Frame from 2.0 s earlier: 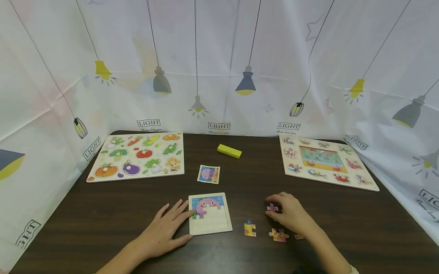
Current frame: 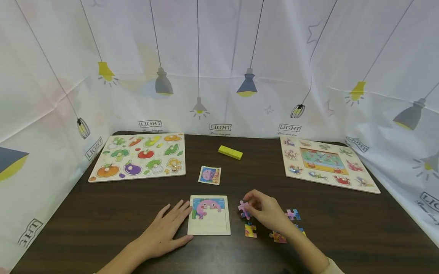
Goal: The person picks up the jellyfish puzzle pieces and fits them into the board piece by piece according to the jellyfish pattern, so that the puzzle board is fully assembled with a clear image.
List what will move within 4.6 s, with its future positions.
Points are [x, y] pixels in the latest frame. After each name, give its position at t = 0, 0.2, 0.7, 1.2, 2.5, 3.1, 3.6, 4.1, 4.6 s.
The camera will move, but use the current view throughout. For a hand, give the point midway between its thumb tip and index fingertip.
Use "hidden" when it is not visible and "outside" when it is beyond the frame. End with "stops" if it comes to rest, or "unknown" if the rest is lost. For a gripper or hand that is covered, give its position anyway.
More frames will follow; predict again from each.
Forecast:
pink jigsaw piece: [244, 209] [236, 212] [217, 211] [210, 211] stops
right hand: [250, 203] [243, 204] [227, 204] [220, 203] [218, 208] [232, 204] [254, 202] [279, 203] [292, 212]

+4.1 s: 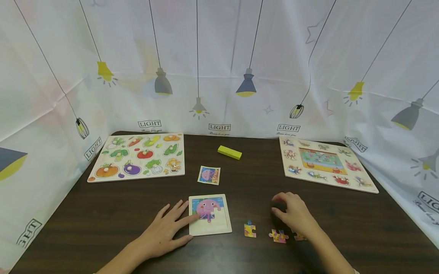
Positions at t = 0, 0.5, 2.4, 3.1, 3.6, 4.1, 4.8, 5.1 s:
pink and blue jigsaw piece: [292, 214] [291, 214] [249, 199] [218, 211] stops
right hand: [278, 203] [292, 211] [258, 197] [228, 207] [227, 210] stops

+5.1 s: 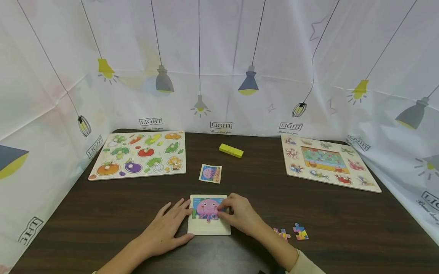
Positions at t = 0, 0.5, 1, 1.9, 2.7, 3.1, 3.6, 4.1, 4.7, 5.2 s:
right hand: [225, 210] [224, 211] [224, 211] [224, 213] [224, 214] [226, 220] [227, 215] [238, 216] [255, 224] [256, 226]

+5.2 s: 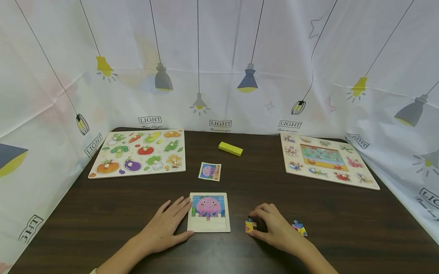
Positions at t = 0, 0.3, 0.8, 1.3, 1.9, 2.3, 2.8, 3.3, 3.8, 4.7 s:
yellow and orange corner jigsaw piece: [250, 226] [251, 226] [249, 231] [246, 232] [241, 227] [226, 222] [206, 218] [198, 220] stops
right hand: [255, 223] [256, 224] [255, 227] [253, 227] [248, 218] [233, 213] [214, 210] [206, 212] [204, 215] [205, 216]

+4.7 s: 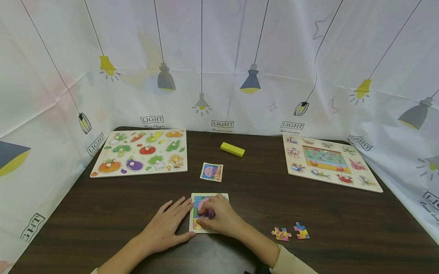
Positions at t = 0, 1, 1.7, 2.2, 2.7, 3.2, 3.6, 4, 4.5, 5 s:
right hand: [207, 217] [205, 220] [208, 220] [219, 222] [243, 219] [269, 221] [280, 228] [283, 230] [283, 231] [281, 227]

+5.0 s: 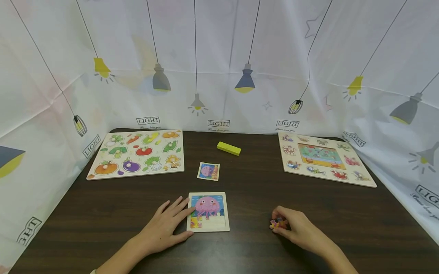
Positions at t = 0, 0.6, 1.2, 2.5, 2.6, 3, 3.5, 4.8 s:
pink and yellow jigsaw piece: [278, 224] [261, 218] [230, 219] [207, 219] stops
right hand: [277, 224] [260, 216] [233, 219] [211, 217] [209, 218] [209, 218] [210, 218] [230, 231]

